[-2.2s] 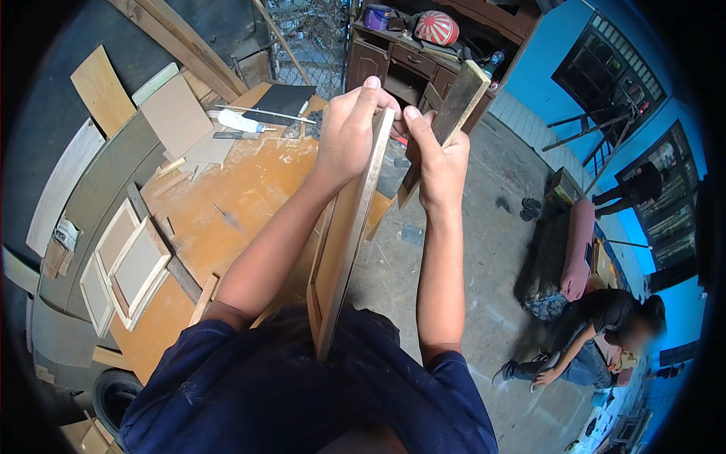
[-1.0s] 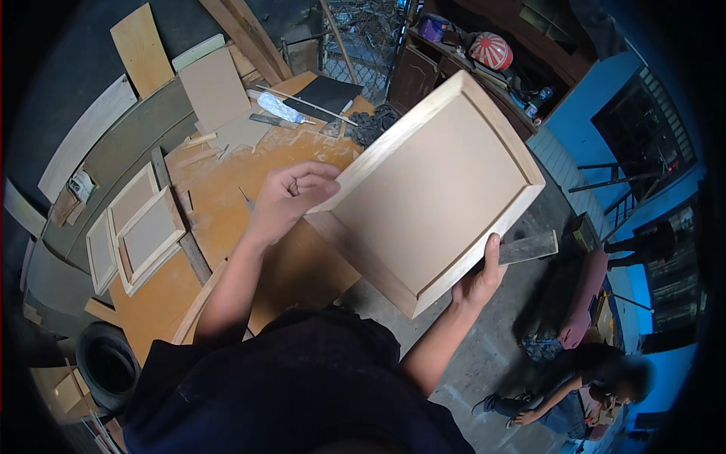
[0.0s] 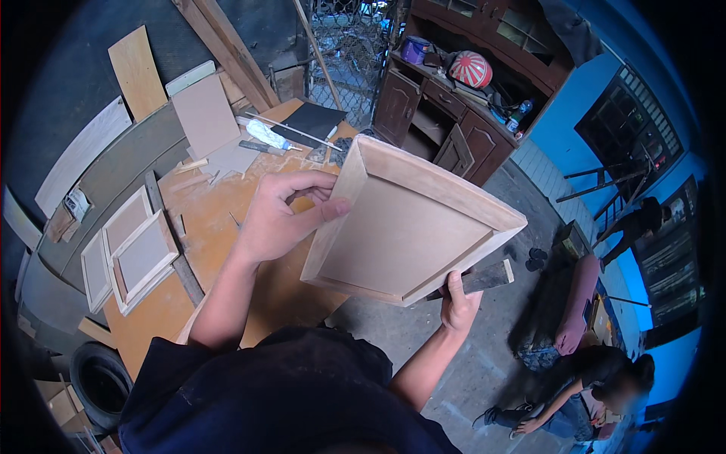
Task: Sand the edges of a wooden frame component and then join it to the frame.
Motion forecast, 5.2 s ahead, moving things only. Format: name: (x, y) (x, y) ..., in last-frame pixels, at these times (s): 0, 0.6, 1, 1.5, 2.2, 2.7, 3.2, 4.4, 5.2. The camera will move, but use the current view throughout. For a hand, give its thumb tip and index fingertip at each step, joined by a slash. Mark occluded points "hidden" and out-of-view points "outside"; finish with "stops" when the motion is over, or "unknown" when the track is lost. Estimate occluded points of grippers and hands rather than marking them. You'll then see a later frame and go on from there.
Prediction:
wood-framed panel: (403, 227) (394, 242) (397, 251) (342, 243) (319, 269) (318, 269) (313, 263) (314, 266) (318, 269)
sanding stick with dark sandpaper: (472, 281) (462, 285) (457, 285) (421, 261) (367, 289) (381, 296) (365, 308) (359, 279) (346, 312)
left hand: (345, 208)/(344, 192) (345, 211)/(335, 192) (351, 234)/(347, 206) (310, 176)/(311, 174) (273, 279)/(272, 266) (283, 274)/(276, 258) (339, 311)/(342, 290) (324, 322)/(331, 302) (299, 299)/(287, 278)
right hand: (452, 269)/(460, 255) (440, 276)/(452, 257) (438, 275)/(448, 263) (396, 258)/(399, 260) (353, 276)/(357, 284) (367, 280)/(367, 292) (366, 321)/(369, 314) (359, 299)/(364, 280) (345, 327)/(351, 310)

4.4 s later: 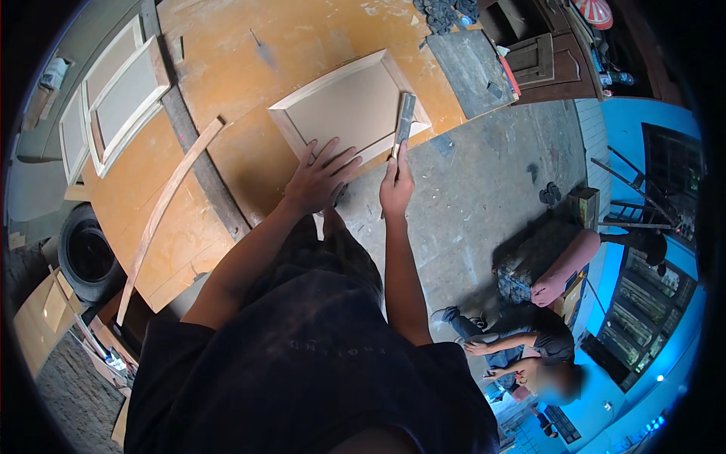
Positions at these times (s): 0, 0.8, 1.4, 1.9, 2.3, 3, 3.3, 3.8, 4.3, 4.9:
sanding stick with dark sandpaper: (398, 142) (371, 176) (339, 175) (338, 172) (334, 180) (325, 224) (336, 173) (329, 193) (330, 206) (335, 241)
left hand: (342, 181)/(358, 159) (319, 145)/(309, 118) (320, 148)/(313, 120) stops
right hand: (391, 164)/(404, 145) (365, 193)/(378, 174) (330, 199)/(343, 178) (328, 195)/(344, 176) (326, 204)/(339, 182) (319, 235)/(332, 214) (324, 203)/(337, 181) (322, 217)/(336, 197) (328, 226)/(336, 206) (330, 253)/(336, 234)

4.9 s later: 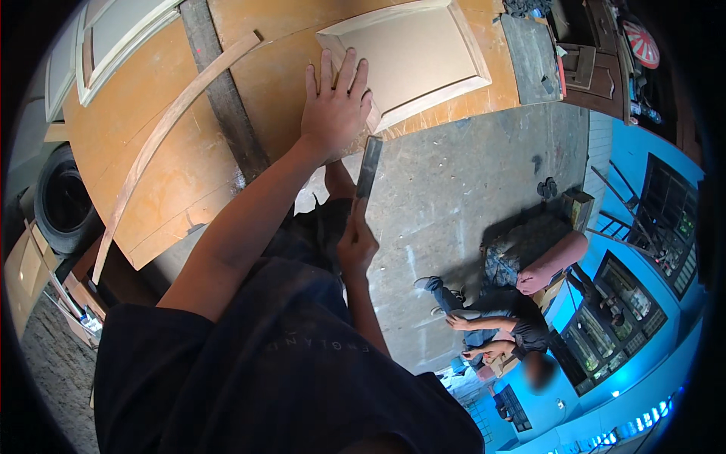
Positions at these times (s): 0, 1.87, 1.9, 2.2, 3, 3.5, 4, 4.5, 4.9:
wood-framed panel: (403, 59) (402, 55) (402, 56) (401, 55) (397, 53) (404, 54) (405, 51) (372, 35) (361, 34)
sanding stick with dark sandpaper: (362, 199) (379, 130) (384, 114) (373, 167) (369, 131) (422, 178) (445, 192) (447, 153) (476, 136)
left hand: (368, 95)/(364, 63) (365, 97)/(362, 63) (366, 96)/(362, 62) (365, 99)/(360, 65) (364, 97)/(360, 62) (379, 106)/(368, 63) (366, 125)/(363, 81) (393, 113)/(393, 82) (313, 108)/(334, 86)
right hand: (353, 212)/(364, 191) (366, 169)/(374, 145) (370, 149)/(380, 125) (362, 180)/(371, 156) (364, 160)/(372, 138) (413, 193)/(428, 175) (432, 208)/(448, 191) (441, 171)/(448, 154) (471, 152)/(476, 136)

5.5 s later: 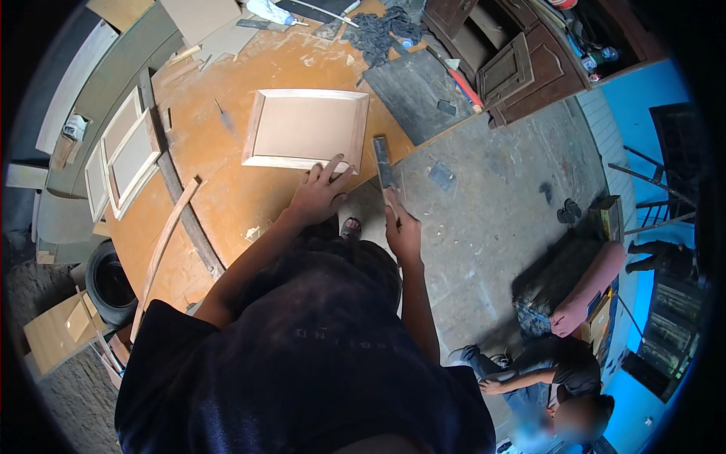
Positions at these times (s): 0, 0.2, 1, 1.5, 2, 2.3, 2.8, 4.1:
sanding stick with dark sandpaper: (389, 191) (375, 195) (362, 181) (359, 165) (353, 159) (417, 196) (437, 222) (419, 170)
left hand: (341, 199)/(351, 171) (330, 179)/(331, 152) (317, 144)/(313, 122) stops
right hand: (388, 207)/(391, 188) (379, 215)/(378, 196) (373, 204)/(364, 183) (368, 194)/(359, 173) (365, 186)/(355, 166) (415, 214)/(416, 199) (432, 240)/(440, 223) (406, 180)/(420, 174)

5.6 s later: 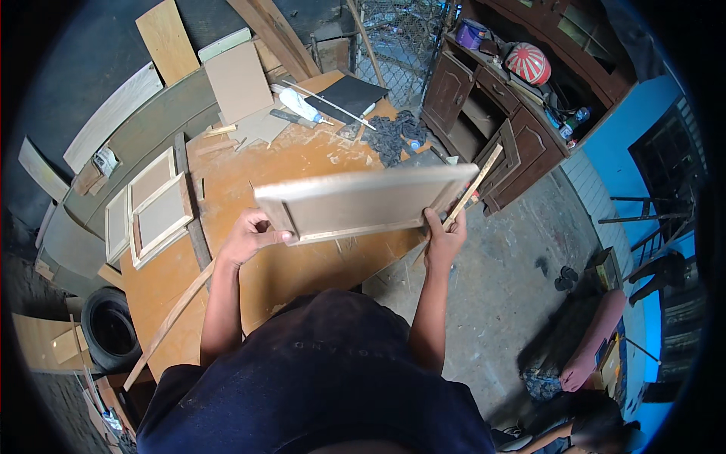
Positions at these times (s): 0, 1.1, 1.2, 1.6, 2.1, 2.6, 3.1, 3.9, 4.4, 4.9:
wood-framed panel: (361, 204) (357, 206) (355, 206) (352, 209) (363, 222) (338, 221) (332, 219) (351, 218) (342, 223) (350, 219)
sanding stick with dark sandpaper: (463, 202) (465, 195) (465, 193) (463, 196) (477, 194) (399, 183) (359, 179) (391, 172) (386, 194) (398, 194)
left hand: (291, 235)/(295, 211) (286, 232)/(291, 211) (284, 236)/(289, 218) (280, 232)/(282, 219) (291, 244)/(296, 224) (315, 220)/(317, 202) (306, 208)/(307, 195) (326, 221)/(327, 208) (327, 235)/(326, 218) (366, 202)/(364, 176)
right hand: (427, 210)/(446, 198) (432, 208)/(439, 199) (432, 208)/(438, 199) (432, 211)/(437, 204) (440, 213)/(449, 202) (391, 217)/(406, 208) (379, 218)/(384, 193) (397, 208)/(410, 188) (374, 224)/(388, 222) (394, 220)/(390, 226)

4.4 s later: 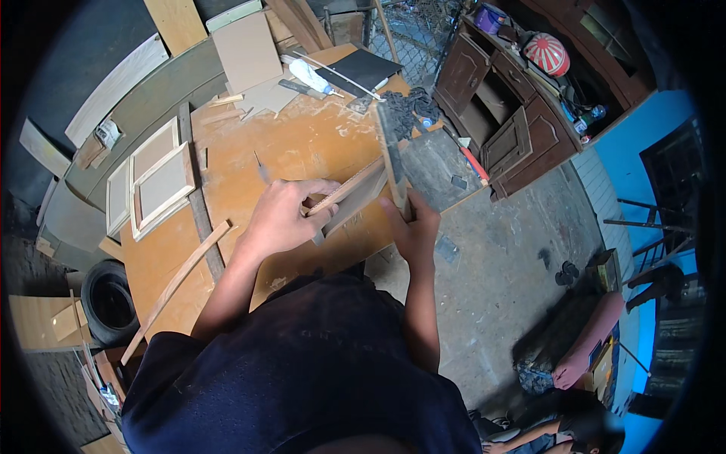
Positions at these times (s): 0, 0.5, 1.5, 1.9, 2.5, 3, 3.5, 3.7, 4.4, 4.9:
wood-framed panel: (349, 197) (357, 193) (356, 217) (349, 221) (342, 222) (339, 223) (343, 229) (344, 224) (336, 215) (338, 214)
sanding stick with dark sandpaper: (396, 170) (409, 171) (388, 216) (388, 187) (357, 190) (336, 212) (393, 165) (329, 214) (324, 220) (321, 256)
left hand: (332, 209)/(332, 191) (375, 177)/(374, 150) (367, 162)/(382, 147) (343, 151)/(372, 150) (336, 157)/(365, 155) (333, 158)/(364, 157) (334, 164)/(359, 159) (338, 157)/(363, 153) (321, 154)/(350, 149) (324, 152)/(351, 143)
right hand: (382, 200)/(397, 199) (403, 197)/(398, 203) (401, 203)/(402, 214) (401, 183)/(400, 191) (393, 168)/(394, 181) (387, 168)/(390, 180) (408, 159)/(411, 170) (381, 169)/(385, 177) (369, 182)/(376, 194) (362, 204)/(368, 213)

